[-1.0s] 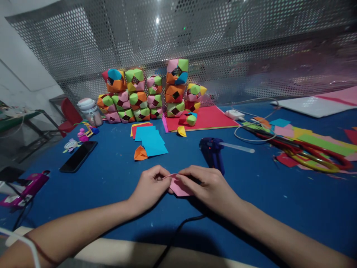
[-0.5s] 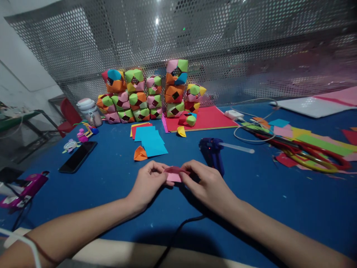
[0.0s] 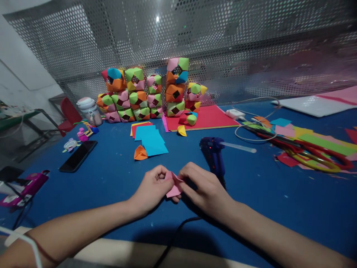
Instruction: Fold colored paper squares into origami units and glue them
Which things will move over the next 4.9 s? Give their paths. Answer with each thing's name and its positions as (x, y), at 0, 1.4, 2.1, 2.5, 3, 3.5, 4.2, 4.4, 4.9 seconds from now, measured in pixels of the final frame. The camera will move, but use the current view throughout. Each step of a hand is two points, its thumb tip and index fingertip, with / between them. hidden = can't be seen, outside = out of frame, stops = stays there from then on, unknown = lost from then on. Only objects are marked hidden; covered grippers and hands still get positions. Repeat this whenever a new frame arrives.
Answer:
left hand: (178, 177)/(173, 180) (172, 173)/(174, 177) (170, 170)/(171, 173) (174, 175)/(176, 177) (174, 175)/(172, 179) (177, 176)/(175, 180) (175, 176)/(178, 178) (172, 174)/(176, 176) (169, 181)/(173, 178)
right hand: (181, 179)/(180, 184) (177, 176)/(176, 179) (177, 176)/(175, 175) (180, 175)/(178, 181) (176, 177)/(184, 187) (178, 176)/(188, 189) (178, 178)/(188, 191) (178, 180)/(185, 190) (176, 182)/(183, 192)

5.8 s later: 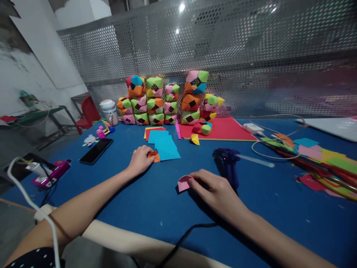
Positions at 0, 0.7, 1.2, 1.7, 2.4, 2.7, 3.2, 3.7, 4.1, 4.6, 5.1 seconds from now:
pink folded paper unit: (184, 183) (190, 174) (191, 172) (187, 173) (190, 176) (186, 184) (187, 184) (185, 185) (188, 187) (182, 181) (184, 182)
orange folded paper unit: (155, 156) (170, 169) (184, 186) (180, 180) (177, 174) (182, 174) (187, 175) (185, 177) (188, 178) (187, 184) (187, 190)
left hand: (154, 156)/(154, 156) (171, 166)/(169, 163) (185, 180)/(182, 178) (184, 177)/(178, 171) (181, 172)/(178, 169) (185, 174)/(185, 174) (186, 174)/(192, 177) (185, 179)/(186, 177) (186, 180)/(188, 181) (179, 178)/(181, 176) (187, 185)/(192, 178)
right hand: (191, 179)/(185, 181) (196, 172)/(197, 177) (199, 172)/(201, 176) (190, 178)/(194, 180) (195, 170)/(195, 174) (191, 176)/(191, 180) (194, 178)/(196, 182) (189, 179)/(188, 178) (192, 179)/(192, 185) (188, 181)/(188, 182) (192, 179)/(195, 186)

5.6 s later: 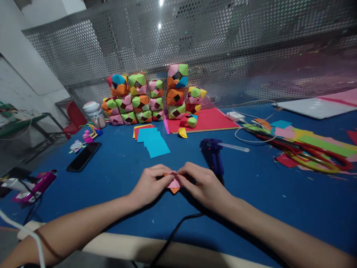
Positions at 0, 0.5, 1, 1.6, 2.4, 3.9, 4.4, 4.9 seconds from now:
pink folded paper unit: (175, 182) (174, 182) (175, 183) (173, 182) (175, 180) (163, 168) (159, 166) (159, 167)
orange folded paper unit: (175, 191) (171, 172) (169, 173) (171, 171) (173, 169) (167, 170) (162, 170) (164, 168)
dark blue hot glue gun: (211, 150) (211, 150) (211, 150) (211, 150) (211, 150) (211, 150) (203, 150) (203, 153)
left hand: (174, 176)/(179, 180) (175, 176)/(168, 178) (174, 174)/(173, 181) (175, 174)/(172, 181) (173, 172)/(173, 176) (162, 168)/(161, 169) (156, 168)/(155, 166) (156, 169)/(154, 167)
right hand: (180, 176)/(178, 181) (177, 173)/(176, 178) (178, 173)/(179, 177) (176, 174)/(178, 178) (180, 171)/(180, 176) (191, 175)/(200, 184) (198, 155)/(210, 161) (205, 165)/(226, 178)

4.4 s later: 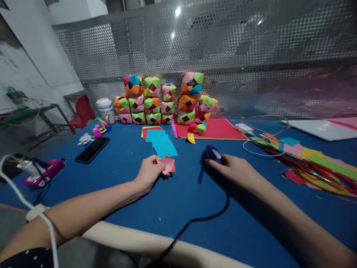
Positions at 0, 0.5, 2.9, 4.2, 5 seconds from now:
pink folded paper unit: (168, 165) (168, 166) (173, 173) stops
orange folded paper unit: (171, 169) (173, 168) (179, 176) stops
dark blue hot glue gun: (214, 155) (216, 157) (203, 180) (202, 184) (203, 185)
left hand: (165, 167)/(164, 165) (165, 167)/(163, 166) (173, 173)/(179, 172) (173, 174)/(178, 175) (175, 173)/(178, 175)
right hand: (208, 160)/(218, 167) (215, 169)/(235, 184) (198, 186)/(204, 191) (202, 190)/(203, 194) (202, 190)/(202, 192)

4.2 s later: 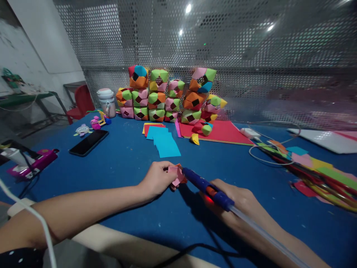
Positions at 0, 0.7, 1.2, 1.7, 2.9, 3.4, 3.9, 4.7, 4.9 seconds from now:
pink folded paper unit: (176, 175) (177, 175) (176, 172) (177, 174) (189, 193) (189, 195) (190, 196) (189, 191) (191, 197)
orange folded paper unit: (182, 179) (183, 180) (182, 176) (183, 179) (191, 180) (188, 185) (186, 187) (190, 178) (182, 199)
dark blue hot glue gun: (209, 190) (210, 191) (226, 175) hidden (226, 167) stops
left hand: (176, 176)/(181, 176) (178, 175)/(182, 177) (174, 174)/(180, 172) (177, 175)/(180, 173) (191, 183)/(192, 185) (188, 184)/(189, 187) (190, 185)/(188, 187) (186, 181)/(186, 185) (189, 184)/(190, 190)
right hand: (208, 196)/(210, 200) (208, 196)/(209, 199) (213, 179)/(216, 187) unknown

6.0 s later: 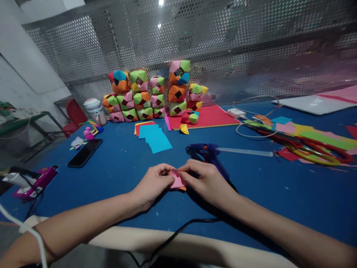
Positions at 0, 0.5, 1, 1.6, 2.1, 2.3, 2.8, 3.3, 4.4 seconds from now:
pink folded paper unit: (177, 179) (171, 173) (175, 179) (176, 179) (176, 177) (175, 172) (166, 164) stops
orange folded paper unit: (182, 188) (174, 164) (176, 167) (181, 184) (183, 185) (181, 183) (168, 172) stops
dark blue hot glue gun: (205, 152) (205, 152) (205, 152) (205, 152) (205, 152) (205, 152) (205, 152) (202, 149) (190, 168)
left hand: (175, 181)/(180, 175) (171, 176)/(180, 170) (178, 170)/(182, 170) (175, 167)/(175, 170) (174, 166)/(178, 168) (181, 172)/(179, 168) (167, 163)/(166, 162) (167, 162)/(167, 161) (164, 163)/(167, 163)
right hand: (181, 172)/(178, 177) (177, 171)/(175, 173) (178, 173)/(184, 182) (179, 170)/(180, 177) (182, 168)/(180, 172) (182, 169)/(182, 173) (209, 178)/(224, 189) (200, 156)/(204, 163) (191, 174)/(190, 173)

